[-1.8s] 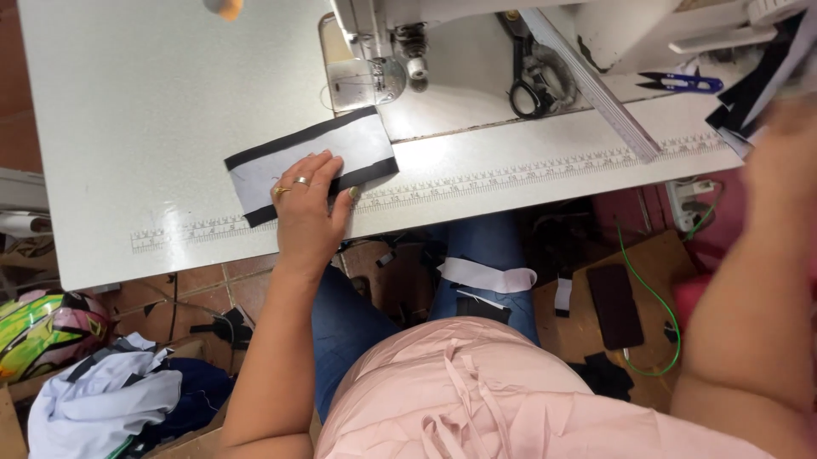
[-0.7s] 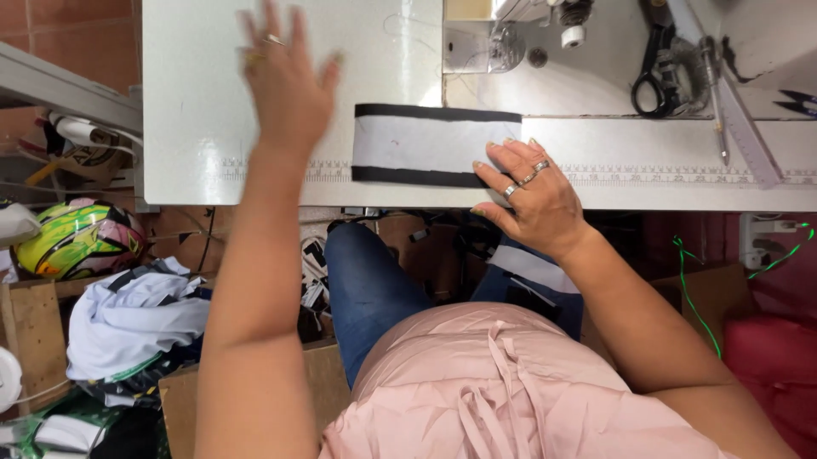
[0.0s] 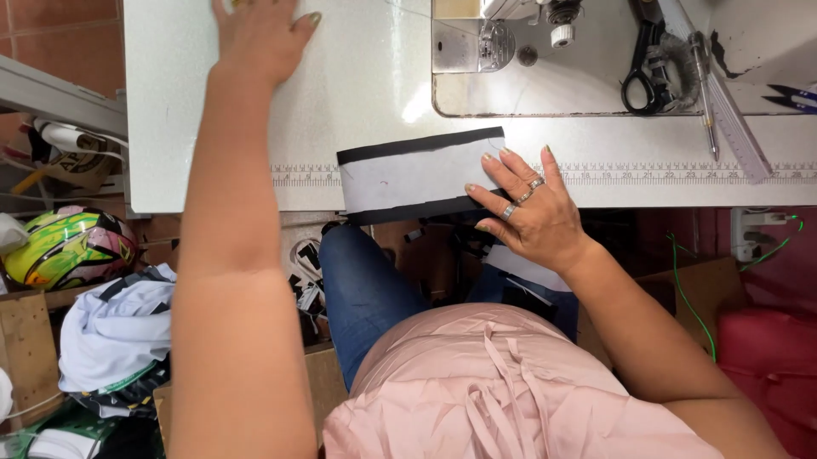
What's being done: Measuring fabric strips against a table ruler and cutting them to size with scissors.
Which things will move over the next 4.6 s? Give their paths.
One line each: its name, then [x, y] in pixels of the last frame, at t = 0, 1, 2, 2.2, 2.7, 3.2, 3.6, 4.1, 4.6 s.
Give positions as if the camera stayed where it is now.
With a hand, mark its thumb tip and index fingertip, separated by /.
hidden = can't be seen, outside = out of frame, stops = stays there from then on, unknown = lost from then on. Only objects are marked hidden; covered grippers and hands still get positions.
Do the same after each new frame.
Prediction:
black fabric strip with white interfacing: [423, 176] [421, 175] [424, 170] [428, 172] [446, 167] [440, 157] [439, 164] stops
right hand: [478, 223]/[470, 189] [482, 206]/[473, 178] [520, 71]/[499, 60] [513, 128]/[490, 118] [486, 208]/[479, 199] [495, 174]/[484, 170] [493, 171]/[487, 166] stops

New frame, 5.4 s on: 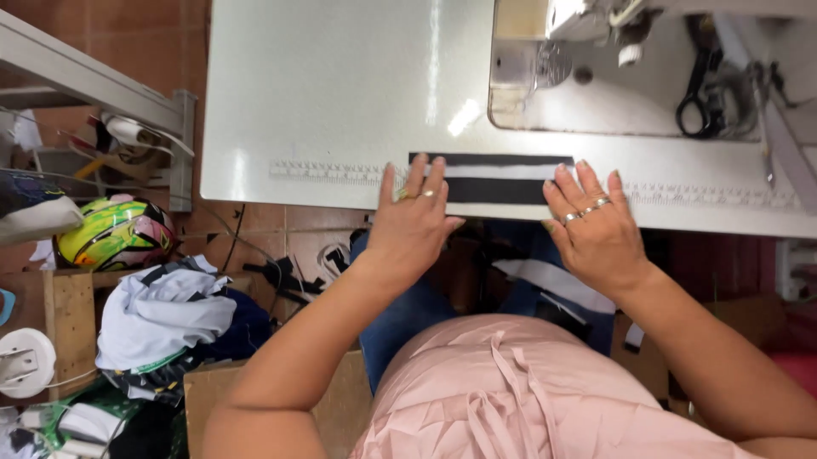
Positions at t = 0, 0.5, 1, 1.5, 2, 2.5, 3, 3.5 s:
black fabric strip with white interfacing: [493, 179] [498, 180] [496, 190] [496, 204] [495, 198] stops
left hand: [459, 221]/[444, 185] [457, 189]/[465, 158] [461, 191]/[465, 195] [453, 215]/[463, 204] [450, 191]/[450, 186] [451, 191]/[449, 184] [451, 186]/[448, 182] [494, 244]/[487, 192]
right hand: [541, 217]/[544, 184] [534, 187]/[505, 138] [542, 189]/[536, 200] [541, 220]/[538, 221] [549, 193]/[546, 190] [549, 190]/[543, 186] [485, 226]/[474, 191] [484, 229]/[475, 194]

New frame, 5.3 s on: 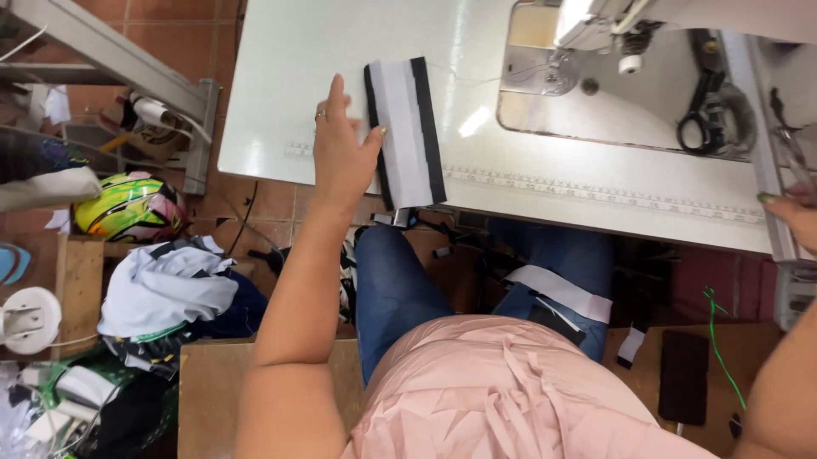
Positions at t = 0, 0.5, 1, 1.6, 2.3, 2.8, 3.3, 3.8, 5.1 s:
clear plastic ruler: [762, 147] [762, 150] [751, 234] [430, 167] [420, 169] stops
ballpoint pen: [797, 163] [774, 240] [658, 226] [493, 207] [468, 121] [456, 114] [449, 91] [431, 79] [435, 116]
left hand: [378, 128]/[351, 91] [433, 132]/[439, 112] [396, 53]/[403, 25] [400, 143]/[367, 73] [415, 163]/[386, 92] stops
right hand: [762, 194]/[791, 189] [774, 247]/[784, 217] [767, 328]/[748, 291] [478, 231]/[467, 205] [463, 156]/[460, 141] [458, 146]/[463, 153] [421, 84]/[414, 76] [410, 79]/[407, 74] [422, 115]/[421, 110]

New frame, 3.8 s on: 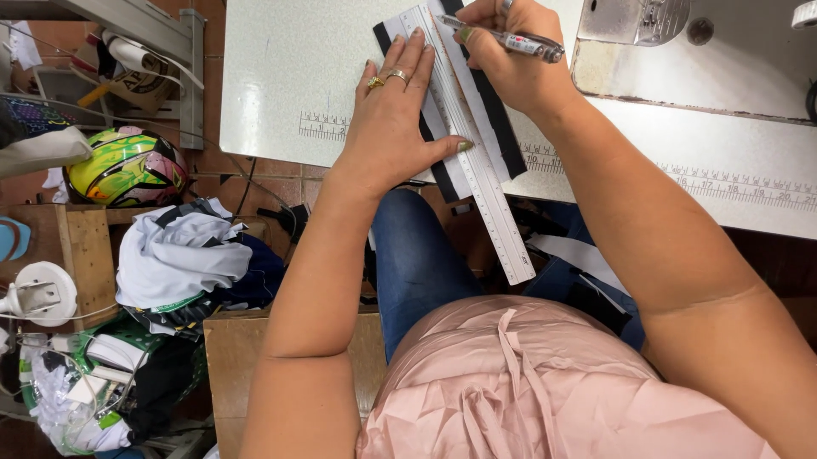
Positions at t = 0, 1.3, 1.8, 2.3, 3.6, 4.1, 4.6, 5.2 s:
black fabric strip with white interfacing: [449, 99] [447, 96] [447, 96] [449, 96] [453, 94] outside hidden hidden
clear plastic ruler: [468, 145] [469, 142] [469, 140] [468, 137] [757, 115] [716, 138] stops
ballpoint pen: [504, 38] [511, 89] [509, 87] [498, 31] outside outside outside outside
narrow white fabric strip: [581, 258] [581, 258] [581, 258] [581, 258] [581, 258] [581, 258] [581, 258] [636, 294]
left hand: [462, 142]/[430, 44] [460, 138]/[429, 44] [461, 138]/[430, 45] [461, 138]/[429, 43] [441, 86]/[397, 8] [779, 305]/[816, 184] [618, 305]/[652, 252] [643, 329]/[677, 292]
right hand: [465, 30]/[460, 21] [478, 81]/[477, 73] [475, 80]/[470, 72] [472, 24]/[486, 37] [802, 243]/[806, 184] outside unknown

